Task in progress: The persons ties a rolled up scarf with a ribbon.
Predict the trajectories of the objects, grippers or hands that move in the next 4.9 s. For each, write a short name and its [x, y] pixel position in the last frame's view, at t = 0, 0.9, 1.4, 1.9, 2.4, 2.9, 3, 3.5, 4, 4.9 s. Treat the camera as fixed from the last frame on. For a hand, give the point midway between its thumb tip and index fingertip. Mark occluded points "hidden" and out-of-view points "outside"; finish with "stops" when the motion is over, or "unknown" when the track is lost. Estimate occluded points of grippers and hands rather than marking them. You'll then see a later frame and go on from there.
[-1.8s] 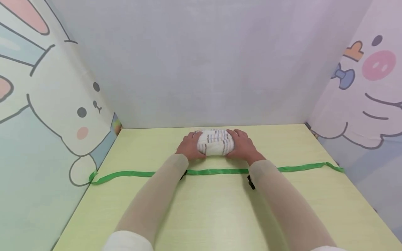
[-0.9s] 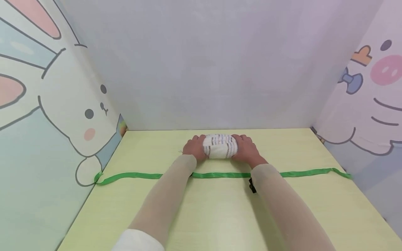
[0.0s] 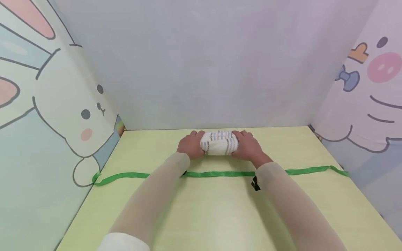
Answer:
rolled white striped scarf: [219, 143] [216, 139] [214, 140] [214, 143] [213, 143] [213, 149] [213, 152] [213, 168] [214, 172] [214, 172]
left hand: [203, 143] [199, 139] [196, 138] [193, 139] [189, 138] [187, 143] [188, 145] [194, 156] [197, 158] [207, 152]
right hand: [233, 144] [231, 142] [231, 144] [233, 150] [234, 154] [238, 164] [238, 166] [232, 183] [230, 189] [220, 193]

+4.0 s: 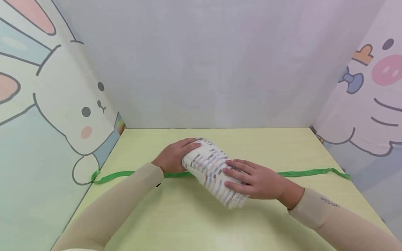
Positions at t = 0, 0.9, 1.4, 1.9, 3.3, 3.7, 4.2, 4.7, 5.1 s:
rolled white striped scarf: [214, 172] [215, 172] [216, 174] [220, 176] [222, 174] stops
left hand: [197, 158] [208, 152] [214, 154] [217, 154] [205, 148] [199, 149] [195, 160] [193, 166] [192, 173]
right hand: [231, 190] [221, 194] [219, 196] [224, 202] [228, 181] [238, 161] [246, 163] [244, 171] [245, 176]

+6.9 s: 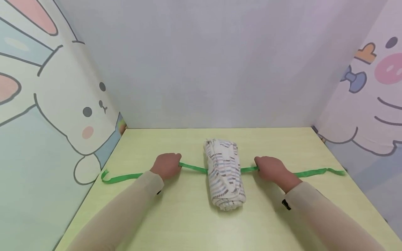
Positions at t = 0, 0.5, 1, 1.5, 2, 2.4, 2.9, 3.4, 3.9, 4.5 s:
green ribbon: [201, 169] [201, 167] [201, 163] [203, 160] [205, 150] [209, 150] [214, 152] [216, 153] [207, 146] [207, 156]
left hand: [176, 168] [182, 161] [190, 154] [196, 152] [206, 151] [210, 151] [211, 160] [219, 156] [210, 148] [206, 143]
right hand: [261, 170] [252, 160] [249, 155] [244, 153] [238, 152] [238, 152] [240, 159] [235, 156] [238, 150] [243, 144]

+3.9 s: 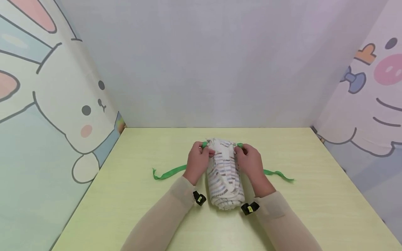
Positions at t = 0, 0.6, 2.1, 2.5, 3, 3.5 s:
green ribbon: [205, 145] [206, 156] [224, 146] [224, 142] stops
left hand: [208, 148] [205, 143] [228, 149] [224, 142] stops
right hand: [237, 150] [242, 144] [224, 149] [222, 150] [223, 151] [227, 150]

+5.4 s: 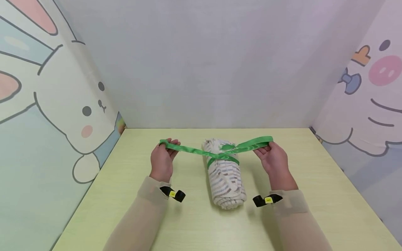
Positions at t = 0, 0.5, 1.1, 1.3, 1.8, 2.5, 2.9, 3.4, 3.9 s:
left hand: [166, 141] [157, 147] [156, 156] [154, 158] [145, 157] [181, 149] [203, 155] [208, 159] [209, 159]
right hand: [268, 140] [281, 144] [293, 151] [294, 151] [310, 154] [266, 141] [245, 151] [239, 153] [240, 157]

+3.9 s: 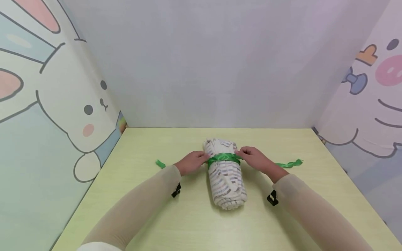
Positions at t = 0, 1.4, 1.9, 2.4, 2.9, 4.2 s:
left hand: [209, 159] [198, 166] [191, 165] [174, 160] [155, 161] [155, 171]
right hand: [240, 157] [247, 163] [250, 161] [268, 155] [285, 155] [281, 167]

